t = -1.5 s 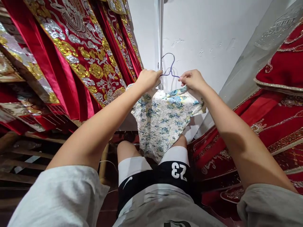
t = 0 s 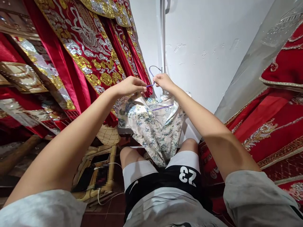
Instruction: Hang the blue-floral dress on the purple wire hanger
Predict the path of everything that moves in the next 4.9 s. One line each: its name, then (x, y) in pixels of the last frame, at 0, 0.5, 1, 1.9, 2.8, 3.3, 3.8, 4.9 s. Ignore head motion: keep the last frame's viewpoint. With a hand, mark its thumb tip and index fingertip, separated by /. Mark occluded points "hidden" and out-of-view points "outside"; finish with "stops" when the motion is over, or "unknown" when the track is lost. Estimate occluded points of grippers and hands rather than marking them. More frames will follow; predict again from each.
white dress with blue floral print: (156, 128) (163, 126) (161, 130) (159, 126) (166, 123) (163, 121) (161, 118) (168, 129)
purple wire hanger: (154, 88) (160, 83) (160, 87) (163, 89) stops
left hand: (147, 88)/(146, 88) (150, 83)/(152, 85) (150, 91)/(152, 93) (151, 105)/(152, 99) (164, 135)/(165, 136) (166, 136)/(166, 137) (164, 130)/(163, 127) (142, 125)/(143, 126)
right hand: (150, 77)/(154, 83) (159, 73)/(160, 78) (162, 114)/(160, 115) (164, 130)/(164, 136) (163, 131)/(164, 136) (165, 113)/(165, 118) (162, 97)/(161, 103) (168, 125)/(169, 129)

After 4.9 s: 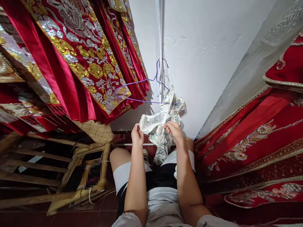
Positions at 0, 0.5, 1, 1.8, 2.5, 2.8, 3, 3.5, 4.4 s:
white dress with blue floral print: (164, 127) (166, 143) (167, 130) (160, 129) (164, 119) (167, 122) (164, 121) (159, 122) (156, 130)
purple wire hanger: (152, 85) (152, 85) (152, 85) (164, 85) (158, 81) (159, 82) (161, 84) (151, 78) (169, 84)
left hand: (137, 122)/(138, 124) (172, 126)/(173, 127) (157, 125)/(147, 129) (139, 98)/(143, 91) (136, 88)/(139, 88) (149, 86)/(150, 86) (151, 85)/(153, 85) (146, 82)/(146, 81) (148, 83)/(151, 86)
right hand: (165, 123)/(165, 128) (170, 116)/(162, 122) (170, 110)/(169, 108) (171, 110)/(169, 108) (191, 94)/(191, 96) (180, 93)/(179, 91) (177, 85)/(176, 87) (156, 84)/(160, 85) (178, 83)/(180, 91)

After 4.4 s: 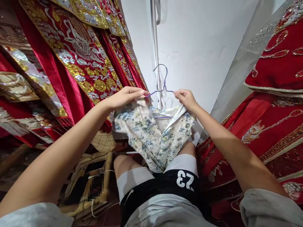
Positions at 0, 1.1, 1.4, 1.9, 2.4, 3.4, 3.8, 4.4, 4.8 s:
white dress with blue floral print: (155, 136) (162, 120) (161, 120) (164, 123) (161, 124) (155, 127) (160, 134) (163, 150) (166, 142)
left hand: (145, 93)/(148, 95) (159, 119)/(159, 117) (157, 117)/(158, 114) (162, 136)/(161, 134) (167, 139)/(167, 140) unknown
right hand: (173, 92)/(176, 98) (160, 122)/(160, 125) (160, 122)/(161, 125) (159, 133)/(161, 138) unknown

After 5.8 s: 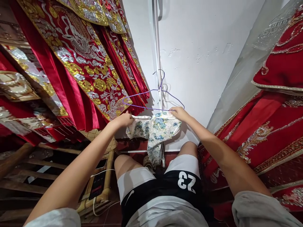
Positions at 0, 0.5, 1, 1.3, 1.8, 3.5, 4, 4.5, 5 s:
white dress with blue floral print: (159, 131) (162, 128) (162, 131) (159, 131) (168, 127) (158, 156) (156, 130) (161, 128) (162, 133)
purple wire hanger: (159, 95) (159, 95) (159, 95) (163, 95) (161, 93) (153, 101) (148, 88) (152, 88) (157, 94)
left hand: (134, 118)/(132, 122) (137, 113)/(138, 114) (140, 103)/(142, 101) (141, 103)/(146, 101) (137, 99)/(137, 97) (155, 100)/(159, 98) (136, 92)/(139, 88) (139, 93)/(146, 87) (144, 97)/(151, 90)
right hand: (170, 111)/(169, 112) (184, 107)/(187, 111) (182, 108)/(189, 113) (183, 116)/(186, 104) (192, 99)/(190, 106) (157, 99)/(155, 102) (165, 86)/(173, 92) (170, 85)/(177, 90) (181, 95)/(187, 101)

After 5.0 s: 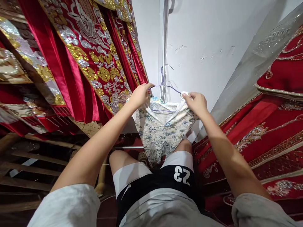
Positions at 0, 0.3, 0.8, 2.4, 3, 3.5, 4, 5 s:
white dress with blue floral print: (162, 129) (160, 127) (156, 126) (161, 120) (155, 122) (162, 130) (169, 141) (159, 127)
left hand: (147, 93)/(154, 86) (147, 93)/(154, 88) (147, 93)/(154, 88) (164, 130)/(164, 128) (120, 94)/(125, 96) (145, 122)/(145, 124) (168, 123)/(168, 116) (135, 108)/(137, 108)
right hand: (184, 93)/(189, 100) (174, 115)/(173, 116) (159, 116)/(158, 122) (164, 96)/(163, 100) (161, 125)/(160, 129) (162, 138)/(163, 143) (163, 118)/(162, 123) (178, 108)/(176, 109)

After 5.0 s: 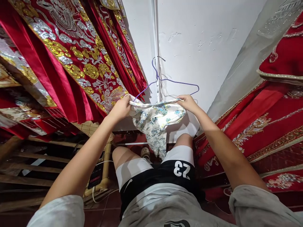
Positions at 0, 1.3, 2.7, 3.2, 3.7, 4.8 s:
white dress with blue floral print: (156, 123) (160, 121) (170, 134) (144, 147) (161, 121) (157, 122)
purple wire hanger: (161, 86) (157, 82) (154, 85) (156, 92) (164, 76) (160, 83)
left hand: (131, 105)/(132, 105) (155, 80)/(154, 82) (156, 82)/(153, 85) (161, 87)/(161, 87) (143, 77)/(145, 76) (143, 86)/(144, 90)
right hand: (175, 102)/(174, 103) (170, 78)/(175, 80) (155, 87)/(157, 95) (164, 86)/(167, 96) (172, 73)/(179, 81) (162, 117)/(162, 125)

